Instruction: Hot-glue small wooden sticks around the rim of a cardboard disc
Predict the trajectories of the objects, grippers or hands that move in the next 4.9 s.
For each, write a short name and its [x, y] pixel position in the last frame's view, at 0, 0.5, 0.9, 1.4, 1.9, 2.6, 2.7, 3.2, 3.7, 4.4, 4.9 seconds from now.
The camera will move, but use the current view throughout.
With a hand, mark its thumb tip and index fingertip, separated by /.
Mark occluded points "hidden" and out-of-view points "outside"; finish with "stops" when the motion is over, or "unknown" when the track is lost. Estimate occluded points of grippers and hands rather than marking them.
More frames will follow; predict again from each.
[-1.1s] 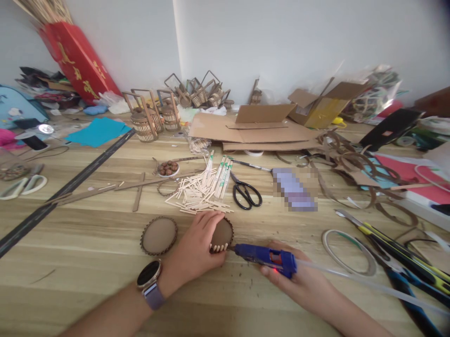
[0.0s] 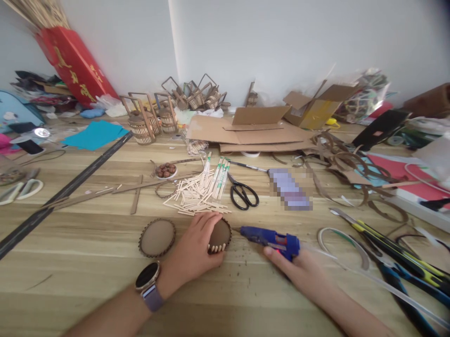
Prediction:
blue hot glue gun: [274, 241] [292, 234] [285, 234] [285, 234] [285, 234] [285, 234] [285, 234] [285, 234] [285, 234] [288, 233] [292, 237]
small wooden stick: hidden hidden hidden [208, 203] [234, 236] [226, 246] [226, 246] [226, 245] [225, 244] hidden hidden
left hand: [217, 248]/[225, 216] [217, 249]/[224, 217] [218, 248]/[225, 217] [219, 250]/[226, 218] [219, 250]/[226, 218] [219, 249]/[226, 218] [219, 249]/[226, 218] [217, 248]/[226, 219] [215, 250]/[221, 212] [217, 247]/[219, 205] [216, 245]/[219, 204]
right hand: [261, 247]/[259, 249] [293, 240]/[294, 254] [262, 220]/[263, 225] [205, 203]/[209, 205] [235, 238]/[234, 243] [231, 248]/[225, 251] [230, 247]/[225, 251] [229, 246]/[226, 252] [243, 239]/[240, 237] [293, 246]/[295, 242] [284, 251]/[283, 252]

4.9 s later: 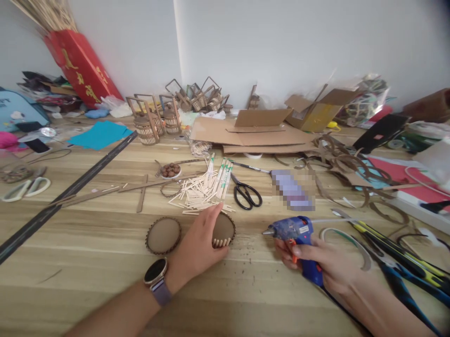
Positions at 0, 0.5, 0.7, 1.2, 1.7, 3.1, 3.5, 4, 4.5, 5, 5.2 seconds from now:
blue hot glue gun: [297, 234] [276, 242] [273, 246] [271, 249] [271, 250] [279, 234] [285, 232] stops
right hand: [289, 248]/[287, 250] [264, 253]/[259, 255] [262, 257]/[256, 255] [258, 256]/[258, 258] [259, 258]/[258, 257] [265, 238]/[262, 245] [290, 232]/[305, 249] [229, 206]/[228, 210] [229, 204]/[227, 206] [223, 205]/[224, 200] [232, 197]/[228, 198]

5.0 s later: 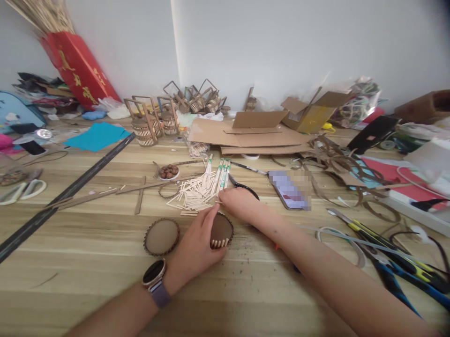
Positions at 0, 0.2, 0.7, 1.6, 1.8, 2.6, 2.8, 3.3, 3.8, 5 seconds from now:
blue hot glue gun: [280, 231] [280, 231] [280, 231] [280, 231] [280, 231] [280, 231] [280, 231] [281, 232] [275, 228] [271, 248]
small wooden stick: [219, 199] [224, 196] [233, 235] [229, 241] [229, 241] [228, 242] [228, 243] hidden hidden hidden
right hand: [221, 205]/[222, 201] [230, 197]/[226, 199] [237, 234]/[235, 236] [233, 242]/[231, 246] [233, 241]/[231, 247] [233, 241]/[230, 247] [233, 244]/[229, 232] [283, 248]/[287, 246] [282, 239]/[279, 237] [258, 256]/[255, 251]

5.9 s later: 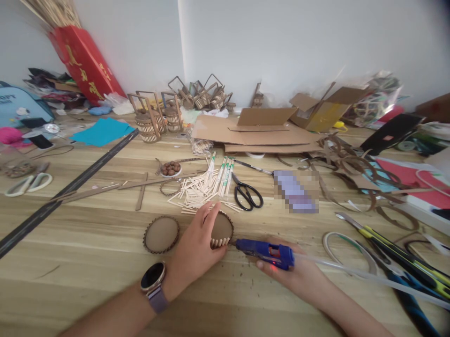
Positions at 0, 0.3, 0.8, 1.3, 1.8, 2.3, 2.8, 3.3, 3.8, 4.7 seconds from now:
blue hot glue gun: [271, 253] [270, 253] [271, 253] [270, 253] [276, 240] [282, 234] [280, 231] stops
small wooden stick: hidden hidden hidden hidden hidden hidden [231, 204] [226, 198] [236, 239] [231, 241]
right hand: [256, 258]/[255, 258] [255, 259]/[255, 257] [256, 259]/[255, 255] [256, 258]/[255, 257] [260, 245]/[256, 239] [288, 235]/[293, 248] [237, 206]/[236, 211] [233, 201]/[232, 205] [240, 241]/[238, 245] [233, 242]/[234, 249]

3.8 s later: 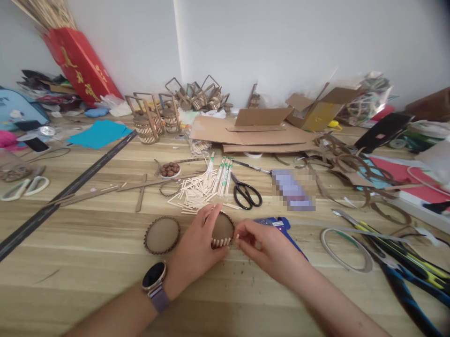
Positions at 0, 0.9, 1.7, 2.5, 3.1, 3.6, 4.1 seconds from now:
blue hot glue gun: [279, 227] [279, 227] [279, 227] [280, 229] [288, 213] [274, 235] [270, 247]
right hand: [241, 239]/[238, 243] [233, 240]/[235, 247] [235, 242]/[235, 248] [289, 246]/[287, 246] [283, 222]/[289, 236] [265, 252]/[267, 256] [259, 254]/[252, 252]

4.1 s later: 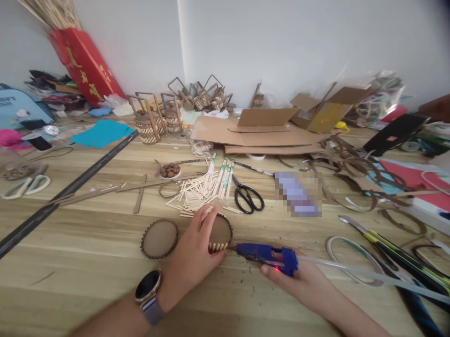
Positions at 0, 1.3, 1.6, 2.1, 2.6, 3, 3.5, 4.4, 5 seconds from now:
blue hot glue gun: [272, 256] [270, 258] [270, 258] [270, 258] [283, 240] [284, 247] [282, 255] stops
small wooden stick: hidden hidden hidden hidden hidden hidden [224, 204] [227, 204] [232, 246]
right hand: [260, 263]/[252, 260] [255, 263]/[250, 257] [255, 265]/[252, 258] [255, 264]/[251, 257] [277, 238]/[269, 250] [293, 238]/[294, 247] [224, 207]/[227, 209] [233, 206]/[229, 208] [237, 244]/[233, 247]

